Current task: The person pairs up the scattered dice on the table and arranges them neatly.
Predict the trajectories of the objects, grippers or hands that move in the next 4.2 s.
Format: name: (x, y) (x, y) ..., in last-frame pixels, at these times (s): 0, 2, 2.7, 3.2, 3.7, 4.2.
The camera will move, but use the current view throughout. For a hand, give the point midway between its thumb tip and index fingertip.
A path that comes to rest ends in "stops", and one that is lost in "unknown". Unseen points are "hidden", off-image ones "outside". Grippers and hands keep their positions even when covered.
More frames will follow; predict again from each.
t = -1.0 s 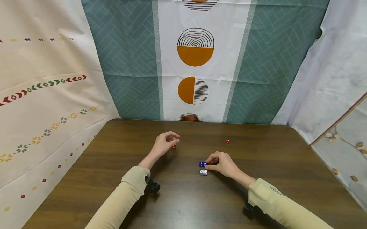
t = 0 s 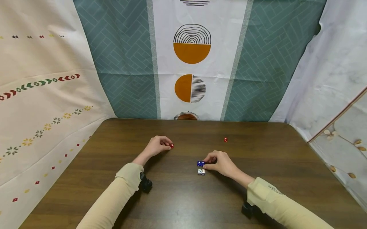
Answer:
red die: (171, 146) (188, 152) (197, 155) stops
left hand: (170, 147) (186, 152) (195, 156) stops

